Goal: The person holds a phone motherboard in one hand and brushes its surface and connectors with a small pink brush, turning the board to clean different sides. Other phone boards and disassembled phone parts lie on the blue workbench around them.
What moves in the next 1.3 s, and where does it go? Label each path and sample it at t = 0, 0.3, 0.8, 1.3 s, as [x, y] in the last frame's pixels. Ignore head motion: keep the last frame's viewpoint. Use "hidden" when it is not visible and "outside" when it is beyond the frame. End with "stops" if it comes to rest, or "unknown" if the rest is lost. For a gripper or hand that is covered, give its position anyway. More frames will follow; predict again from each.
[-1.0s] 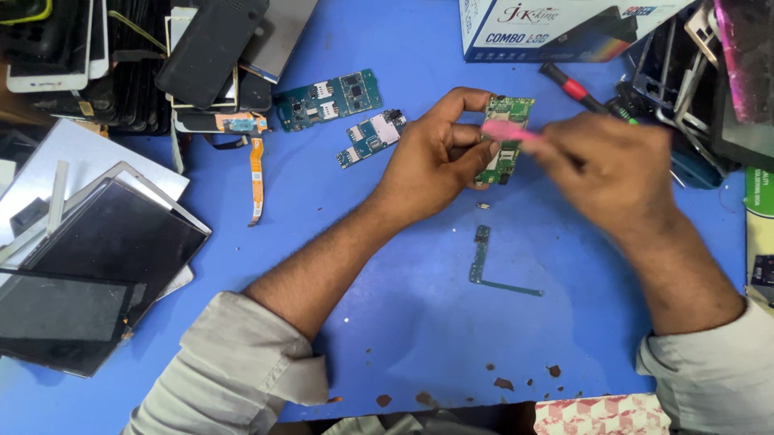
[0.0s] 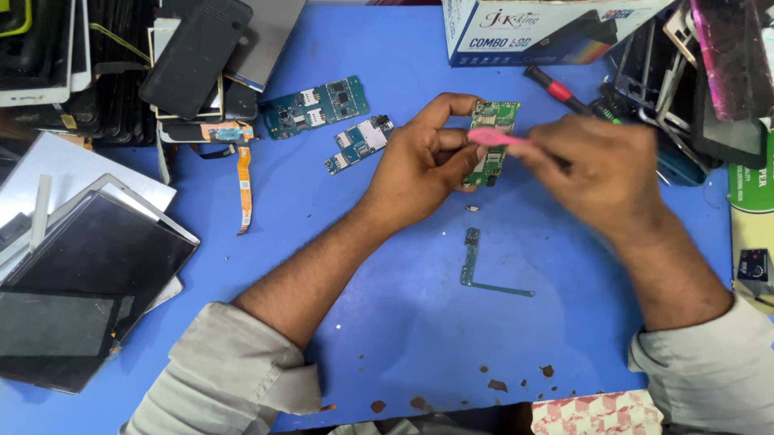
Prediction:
small pink brush: [518, 144] [513, 145] [529, 133] [526, 135]

